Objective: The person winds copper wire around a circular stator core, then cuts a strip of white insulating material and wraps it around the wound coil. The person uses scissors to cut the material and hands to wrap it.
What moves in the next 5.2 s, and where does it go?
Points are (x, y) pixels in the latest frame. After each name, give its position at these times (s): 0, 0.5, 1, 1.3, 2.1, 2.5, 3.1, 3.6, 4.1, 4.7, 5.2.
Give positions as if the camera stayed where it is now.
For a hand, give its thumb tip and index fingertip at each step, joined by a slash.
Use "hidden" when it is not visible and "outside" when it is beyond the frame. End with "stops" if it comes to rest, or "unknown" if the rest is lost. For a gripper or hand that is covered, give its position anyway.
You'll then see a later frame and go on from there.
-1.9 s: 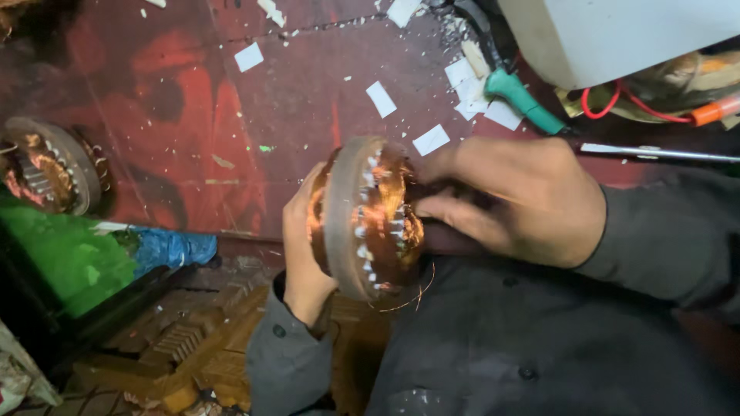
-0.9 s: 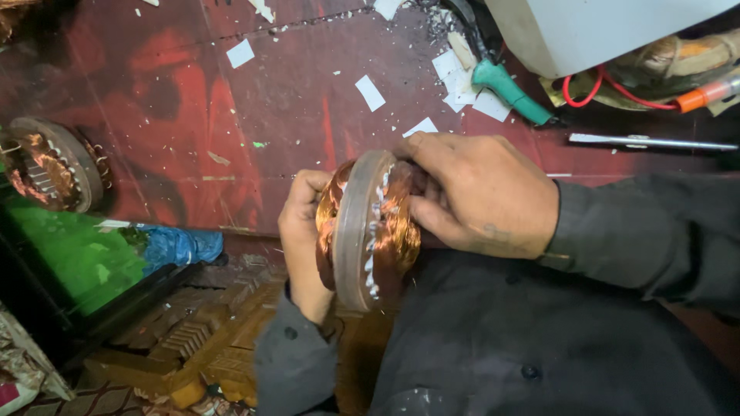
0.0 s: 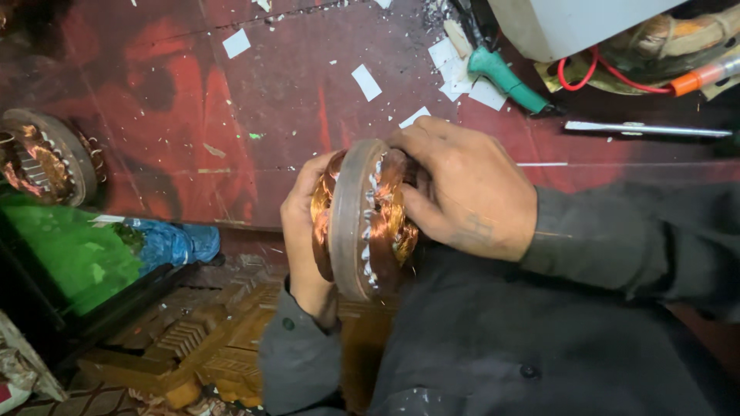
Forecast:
steel stator ring with copper windings: (364, 220) (369, 215) (372, 211) (377, 215) (358, 213) (357, 207) (344, 210) (353, 210) (360, 211) (358, 200) (358, 200)
left hand: (357, 185)/(348, 153) (365, 187)/(353, 152) (372, 187)/(358, 154) (373, 194)/(360, 156) (345, 182)/(305, 144) (364, 194)/(324, 138) (330, 185)/(278, 162) (343, 226)/(333, 197) (333, 210)/(323, 192) (356, 201)/(345, 152) (360, 206)/(342, 155)
right hand: (406, 188)/(390, 142) (416, 180)/(387, 148) (404, 189)/(387, 147) (412, 179)/(384, 145) (428, 198)/(411, 138) (468, 202)/(408, 181) (446, 209)/(401, 188) (430, 221)/(411, 197) (465, 203)/(422, 184) (430, 213)/(428, 193) (407, 201)/(417, 181)

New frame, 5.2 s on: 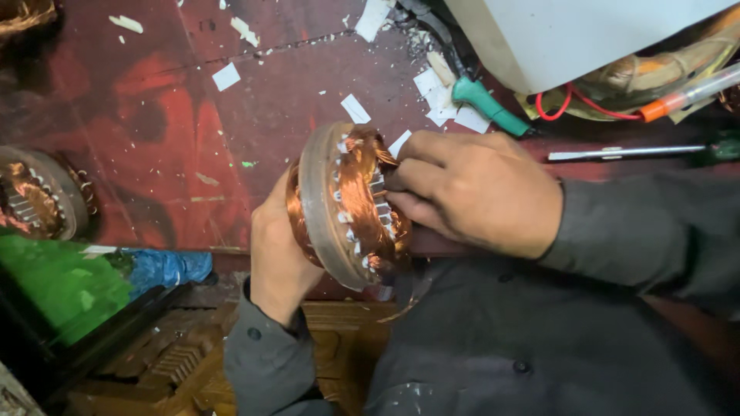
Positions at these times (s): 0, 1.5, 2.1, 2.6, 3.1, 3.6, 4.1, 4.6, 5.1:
steel stator ring with copper windings: (347, 206) (351, 224) (344, 242) (346, 235) (350, 237) (355, 238) (358, 228) (364, 236) (337, 216)
small white insulating paper piece: (400, 142) (400, 142) (400, 142) (400, 142) (400, 142) (400, 142) (400, 142) (456, 198) (485, 277)
left hand: (350, 211)/(329, 163) (355, 227)/(346, 200) (350, 208)/(341, 164) (337, 200)/(329, 163) (345, 206)/(335, 169) (354, 213)/(340, 171) (355, 209)/(344, 177) (250, 297)/(219, 291) (387, 285)/(350, 277)
right hand: (394, 205)/(404, 185) (434, 217)/(409, 204) (424, 227)/(387, 210) (420, 228)/(398, 208) (394, 221)/(386, 168) (397, 202)/(391, 170) (455, 195)/(439, 164) (463, 233)/(464, 188) (495, 281)/(501, 267)

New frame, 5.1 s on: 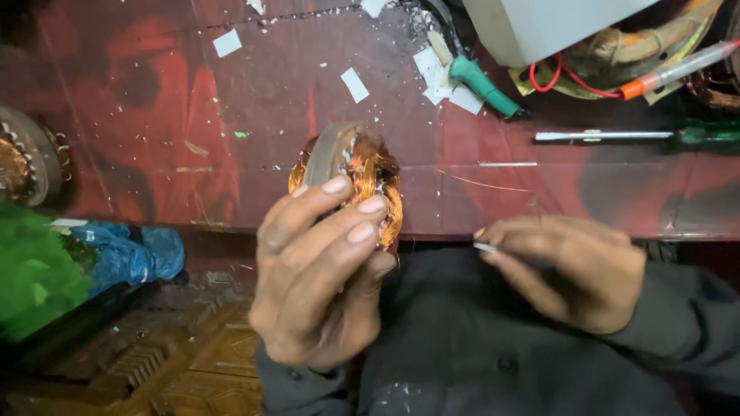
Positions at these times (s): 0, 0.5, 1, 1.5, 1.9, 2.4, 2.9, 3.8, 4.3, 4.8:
steel stator ring with copper windings: (346, 185) (362, 162) (374, 170) (373, 199) (381, 211) (387, 210) (389, 206) (384, 203) (370, 205) (362, 206)
small white insulating paper piece: (484, 247) (458, 217) (463, 228) (460, 212) hidden hidden hidden hidden hidden hidden
left hand: (400, 243)/(372, 224) (461, 246)/(451, 194) (431, 237)/(440, 211) (416, 264)/(341, 162) (387, 226)/(375, 138) (374, 200)/(371, 127) (378, 197)/(373, 131) (376, 195)/(378, 133) (356, 189)/(364, 131) (333, 181)/(348, 129)
right hand: (491, 256)/(499, 239) (484, 210)/(483, 184) (465, 255)/(470, 207) (474, 225)/(478, 204) (432, 220)/(426, 197) (426, 222)/(421, 183) (428, 220)/(422, 183) (438, 210)/(425, 192) (461, 207)/(412, 183) (458, 207)/(406, 185)

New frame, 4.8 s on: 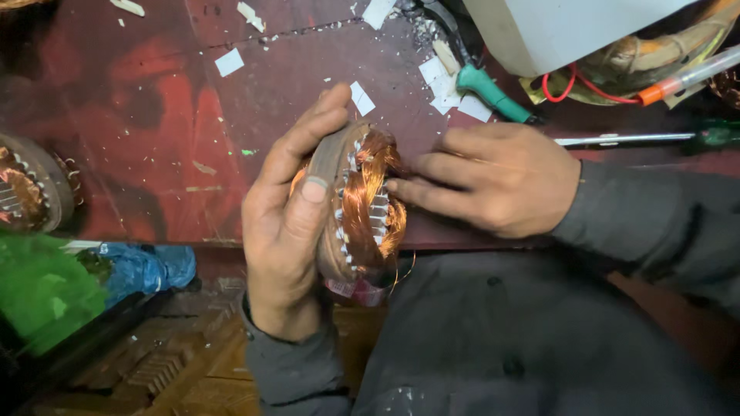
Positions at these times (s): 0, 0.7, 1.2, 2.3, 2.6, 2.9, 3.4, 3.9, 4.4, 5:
steel stator ring with copper windings: (350, 202) (343, 197) (331, 200) (339, 203) (327, 184) (335, 172) (355, 170) (386, 138) (425, 184) (388, 240)
left hand: (320, 178)/(336, 125) (338, 215)/(306, 137) (318, 214)/(296, 150) (299, 208)/(294, 153) (288, 200)/(243, 164) (363, 234)/(339, 239) (400, 196)/(379, 216) (376, 209)/(316, 190) (408, 198)/(348, 150) (400, 193)/(399, 134)
right hand: (450, 202)/(397, 181) (382, 171)/(371, 131) (371, 175)/(363, 144) (386, 188)/(378, 123) (364, 267)/(357, 163) (380, 159)/(356, 133) (369, 97)/(378, 119) (489, 58)/(462, 90) (574, 79)/(506, 121) (469, 269)/(436, 257)

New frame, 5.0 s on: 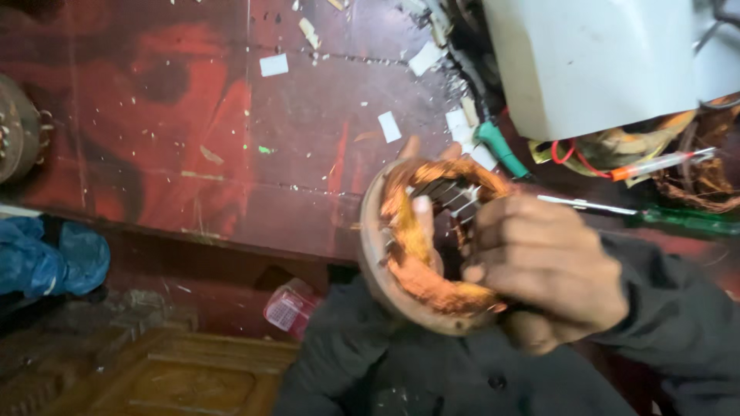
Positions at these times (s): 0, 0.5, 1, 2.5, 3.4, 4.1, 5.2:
steel stator ring with copper windings: (437, 244) (436, 255) (454, 243) (314, 210) (400, 178) (400, 190) (411, 181)
left hand: (421, 206)/(418, 154) (416, 208)/(410, 145) (427, 222)/(388, 162) (262, 221)/(265, 184) (362, 172)/(323, 156) (416, 260)/(382, 220) (424, 251)/(410, 208)
right hand: (511, 279)/(477, 266) (490, 325)/(463, 289) (580, 258)/(524, 230) (594, 262)/(581, 218) (442, 303)/(433, 271) (440, 269)/(481, 207) (545, 376)/(537, 353)

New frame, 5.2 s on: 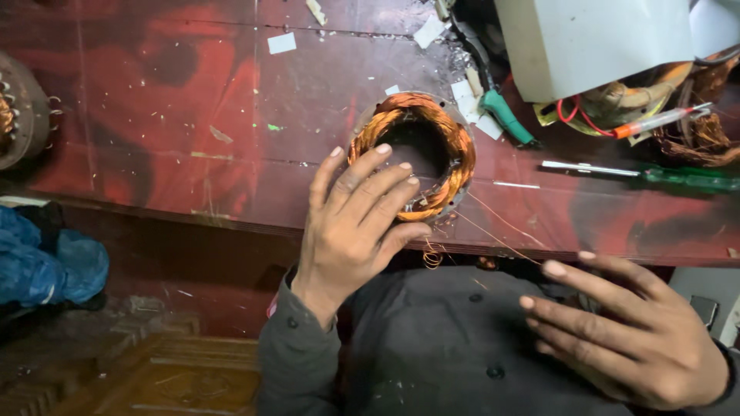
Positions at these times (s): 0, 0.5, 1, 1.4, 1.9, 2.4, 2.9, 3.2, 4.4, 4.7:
steel stator ring with copper windings: (412, 157) (433, 159) (422, 154) (420, 149) (431, 170) (410, 184) (431, 160) (439, 143) (447, 142) (441, 138)
left hand: (426, 227)/(411, 184) (459, 223)/(443, 185) (450, 218)/(428, 194) (450, 208)/(423, 185) (407, 246)/(421, 188) (457, 248)/(452, 192) (438, 229)/(429, 184) (448, 217)/(449, 167) (476, 205)/(464, 191) (479, 195)/(451, 192)
right hand: (550, 343)/(541, 321) (539, 237)/(497, 203) (459, 211)/(443, 178) (453, 198)/(438, 174) (531, 165)/(539, 140) (551, 181)/(544, 173) (499, 187)/(471, 180) (501, 210)/(471, 167) (515, 192)/(472, 163) (512, 188)/(466, 160)

